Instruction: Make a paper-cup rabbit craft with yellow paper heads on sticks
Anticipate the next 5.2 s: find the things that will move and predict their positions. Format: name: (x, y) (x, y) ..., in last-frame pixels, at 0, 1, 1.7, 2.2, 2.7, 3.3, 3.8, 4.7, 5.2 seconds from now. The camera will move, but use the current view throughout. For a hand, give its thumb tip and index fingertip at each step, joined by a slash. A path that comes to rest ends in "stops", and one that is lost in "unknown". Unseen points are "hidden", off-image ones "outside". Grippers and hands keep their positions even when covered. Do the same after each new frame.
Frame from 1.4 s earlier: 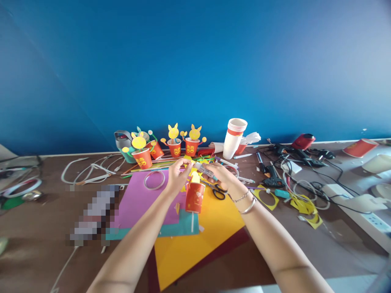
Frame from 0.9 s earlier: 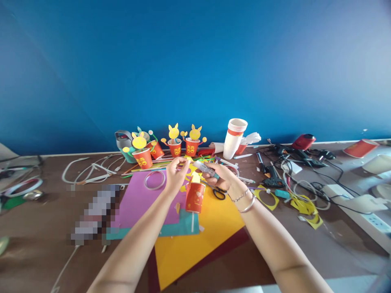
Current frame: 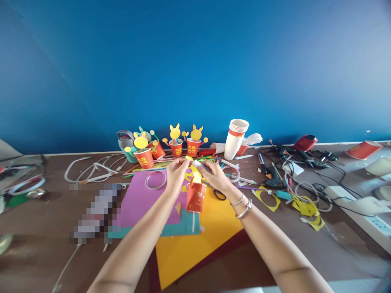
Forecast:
glue stick: (202, 168) (204, 169) (204, 168) (213, 169) (221, 189) (225, 191) stops
yellow paper ear: (190, 160) (192, 162) (192, 162) (192, 162) (196, 165) (206, 164) (205, 166) stops
left hand: (190, 160)/(190, 162) (192, 163)/(192, 165) (192, 162)/(193, 165) (193, 161)/(192, 164) (198, 168)/(198, 165) (201, 180)/(193, 167) (203, 181)/(199, 164) (207, 174)/(203, 168) (207, 173)/(203, 175)
right hand: (196, 167)/(197, 170) (198, 169)/(199, 169) (197, 169)/(198, 171) (209, 167)/(212, 173) (212, 175)/(216, 178) (205, 166)/(206, 168) (205, 164)/(204, 166) (203, 165)/(202, 165) (202, 165)/(201, 165)

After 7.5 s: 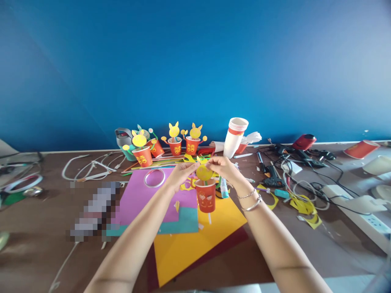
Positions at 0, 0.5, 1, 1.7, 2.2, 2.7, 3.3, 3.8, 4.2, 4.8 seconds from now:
red paper cup puppet with yellow head on a straw: (206, 195) (208, 207) (203, 205) (199, 200) stops
glue stick: (224, 189) (224, 189) (224, 189) (224, 189) (209, 166) (208, 166) (206, 168) stops
yellow paper ear: hidden (182, 174) (193, 170) (193, 165) (195, 164) stops
left hand: (200, 164)/(201, 171) (178, 179)/(180, 181) (197, 175)/(195, 175) (197, 165)/(196, 169) (197, 162)/(197, 167) (198, 163)/(197, 169) stops
right hand: (204, 165)/(206, 169) (209, 180)/(206, 183) (202, 176)/(199, 177) (221, 182)/(223, 180) (202, 173)/(205, 168) (199, 173)/(204, 169) (201, 172)/(207, 170) (199, 171)/(207, 171) stops

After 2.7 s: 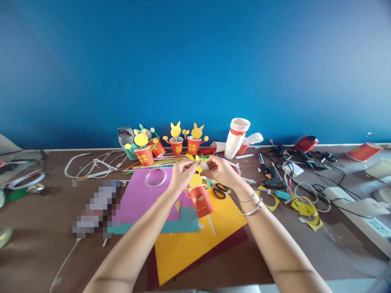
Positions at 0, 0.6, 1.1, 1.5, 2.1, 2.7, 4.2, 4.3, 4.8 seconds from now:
glue stick: (209, 166) (207, 168) (206, 168) (207, 168) (207, 168) (207, 168) hidden hidden (229, 190)
yellow paper ear: (198, 164) (198, 164) (198, 164) (199, 164) (199, 164) (199, 164) (207, 162) stops
left hand: (199, 163)/(199, 169) (198, 164)/(200, 169) (199, 164)/(201, 168) (199, 164)/(200, 168) (199, 165)/(201, 168) (198, 164)/(201, 170) (198, 174)/(192, 180) (197, 179)/(189, 183) (207, 175)/(202, 176)
right hand: (200, 172)/(205, 168) (202, 172)/(208, 170) (200, 171)/(209, 171) (200, 170)/(210, 172) (200, 169)/(210, 173) (199, 169)/(210, 172) (206, 161)/(206, 166) (205, 162)/(205, 167) (203, 162)/(204, 166)

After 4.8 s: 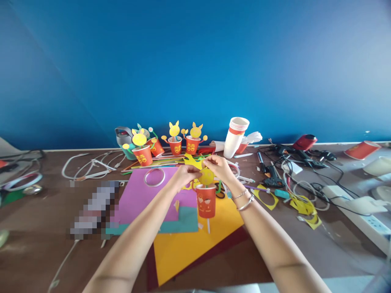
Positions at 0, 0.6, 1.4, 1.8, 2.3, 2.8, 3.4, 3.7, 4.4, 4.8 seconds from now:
red paper cup puppet with yellow head on a straw: (206, 201) (207, 201) (207, 201) (207, 199) (207, 197) (209, 194) stops
left hand: (206, 174)/(201, 175) (206, 172)/(202, 174) (206, 172)/(202, 175) (205, 170)/(199, 174) (204, 166)/(198, 172) (206, 169)/(199, 170) (203, 165)/(197, 171) stops
right hand: (202, 161)/(203, 165) (200, 163)/(203, 166) (201, 164)/(202, 166) (205, 169)/(202, 163) stops

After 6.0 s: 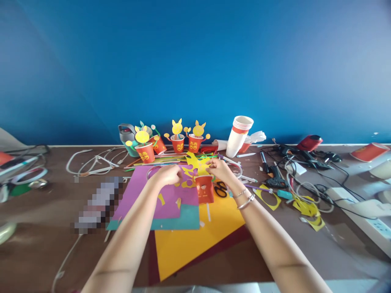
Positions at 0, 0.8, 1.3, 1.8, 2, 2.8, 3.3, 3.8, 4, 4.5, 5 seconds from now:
glue stick: (230, 190) (231, 188) (222, 159) (206, 165) stops
small yellow paper circle: (184, 184) (186, 179) (193, 161) (195, 159) (195, 159) (195, 159) (196, 159) (194, 159) (196, 159) (192, 158) (192, 159)
left hand: (180, 182)/(181, 181) (182, 186)/(184, 185) (200, 166)/(196, 163) (197, 159)/(197, 157) (195, 160)/(197, 157) (194, 162)/(197, 150) (194, 163)/(200, 150) (198, 161)/(195, 148) (200, 162)/(196, 149) (196, 159)/(190, 147) (197, 161)/(188, 149)
right hand: (207, 170)/(205, 165) (222, 176)/(228, 176) (219, 161)/(220, 162) (203, 167)/(204, 168) (203, 165)/(203, 169) (203, 166)/(204, 168) (203, 164)/(207, 171) (204, 166)/(205, 166) (205, 166)/(205, 164) stops

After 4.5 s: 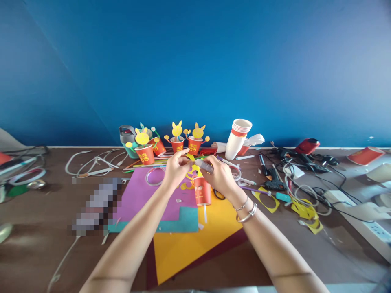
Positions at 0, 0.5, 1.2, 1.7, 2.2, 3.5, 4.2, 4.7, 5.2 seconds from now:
glue stick: (204, 165) (205, 165) (205, 164) (205, 164) (204, 165) (202, 167) (203, 167) (203, 169) (226, 164)
right hand: (204, 169)/(203, 165) (204, 169)/(203, 165) (207, 169)/(204, 165) (202, 166)/(203, 164) (202, 168)/(202, 166) (202, 171)/(202, 168) (203, 171)/(202, 168) (203, 171)/(201, 168) (224, 166)/(226, 169)

